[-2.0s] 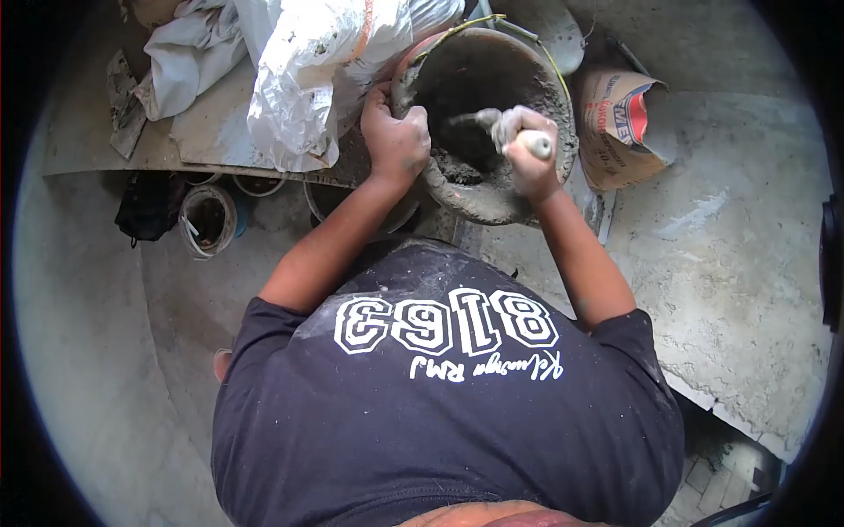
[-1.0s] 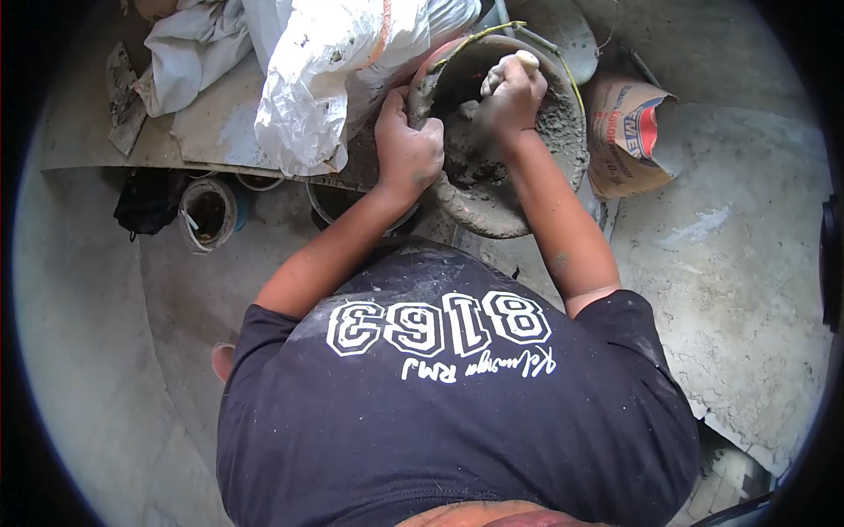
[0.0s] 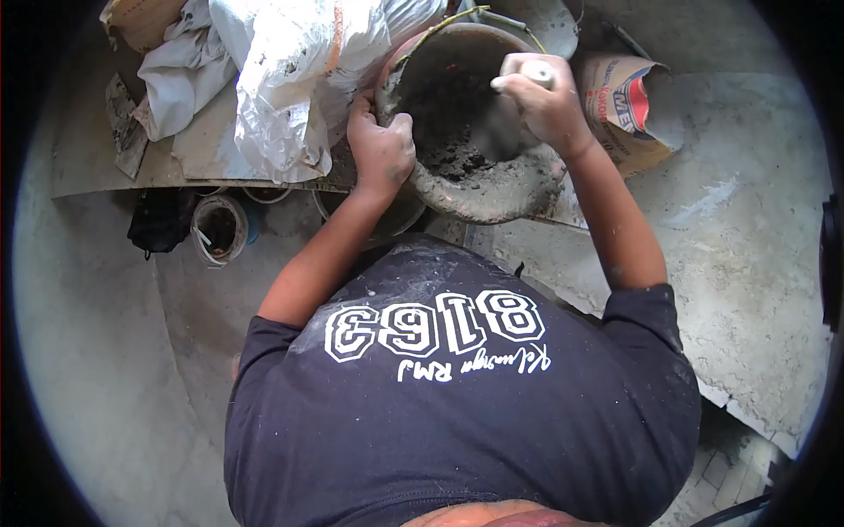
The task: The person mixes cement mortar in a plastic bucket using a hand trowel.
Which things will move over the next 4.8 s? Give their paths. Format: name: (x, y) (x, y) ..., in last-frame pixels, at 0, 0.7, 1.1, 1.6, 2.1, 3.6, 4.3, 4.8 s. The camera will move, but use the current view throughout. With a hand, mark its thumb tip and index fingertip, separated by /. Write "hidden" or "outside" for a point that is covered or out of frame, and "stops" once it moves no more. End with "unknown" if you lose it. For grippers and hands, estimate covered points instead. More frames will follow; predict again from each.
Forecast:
mortar-coated orange plastic bucket: (471, 123) (465, 124) (471, 128) (474, 126) (469, 125) (487, 123) (464, 128) (442, 125)
hand trowel with wooden handle: (514, 100) (458, 64) (463, 104) (524, 178) (476, 129) (540, 159) (516, 114) (448, 113)
left hand: (403, 113)/(394, 91) (401, 113)/(393, 87) (403, 112)/(394, 95) (402, 111)/(394, 92) (402, 113)/(391, 98) (426, 143)/(397, 108) (403, 78)/(398, 35) (365, 79)/(359, 50)
right hand: (497, 83)/(509, 97) (446, 210)/(464, 198) (445, 107)/(456, 106) (552, 223)/(561, 215) (477, 104)/(486, 115) (546, 146)/(554, 162) (508, 171)/(525, 164) (458, 150)/(465, 133)

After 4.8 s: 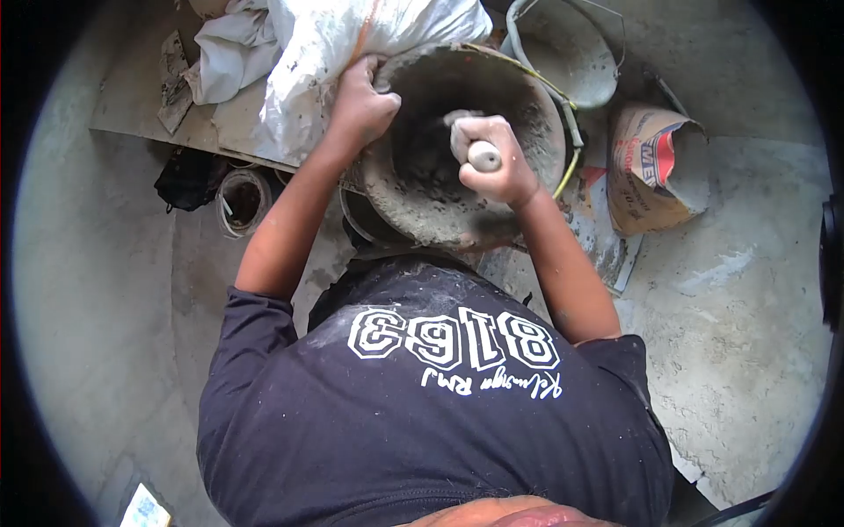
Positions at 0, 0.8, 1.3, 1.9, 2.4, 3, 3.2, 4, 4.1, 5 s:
mortar-coated orange plastic bucket: (462, 148) (475, 168) stops
hand trowel with wooden handle: (464, 136) (453, 133) (476, 187) (469, 178) (474, 108) (443, 109) (467, 94) (501, 201) (507, 219) (491, 136)
left hand: (397, 91)/(397, 62) (422, 104)/(422, 78) (423, 103)/(425, 79) (423, 104)/(426, 81) (424, 104)/(425, 82) (423, 103)/(423, 81) (425, 104)/(426, 81) (422, 101)/(422, 80) (423, 100)/(423, 79) (428, 114)/(411, 86)
right hand: (466, 173)/(477, 158) (453, 165)/(475, 158) (497, 236)/(505, 214) (473, 179)/(485, 184) (491, 102)/(493, 109) (438, 90)/(436, 97) (493, 85)/(489, 89) (544, 213)/(547, 211) (546, 233)/(552, 228) (521, 131)/(521, 143)

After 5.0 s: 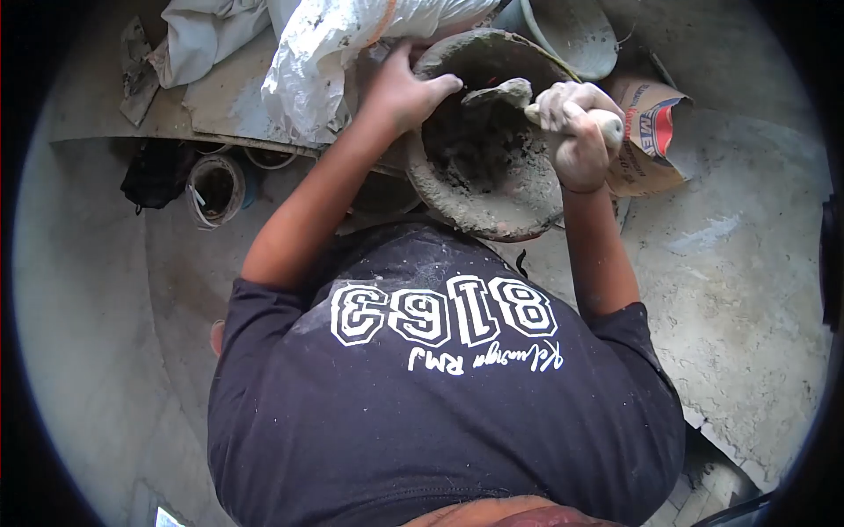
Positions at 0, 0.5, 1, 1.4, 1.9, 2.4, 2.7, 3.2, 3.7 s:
mortar-coated orange plastic bucket: (498, 136) (527, 143) (532, 141) (524, 133) (542, 143) (523, 141) (539, 158) (503, 131) (494, 129)
hand trowel with wooden handle: (535, 109) (593, 176) (563, 126) (590, 183) (544, 154) (605, 222) (543, 177) (593, 169) (552, 153)
left hand: (447, 81)/(424, 51) (458, 115)/(460, 75) (519, 65)/(545, 35) (530, 41)/(556, 27) (554, 85)/(574, 66) (485, 75)/(507, 43) (548, 105)/(576, 80) (442, 80)/(444, 37) (430, 80)/(431, 45)
right hand: (567, 108)/(565, 119) (615, 188)/(616, 192) (558, 155)/(562, 151) (598, 216)/(597, 213) (550, 194)/(549, 188) (644, 274)/(632, 259) (523, 188)/(541, 186) (623, 171)/(617, 185) (582, 168)/(573, 148)

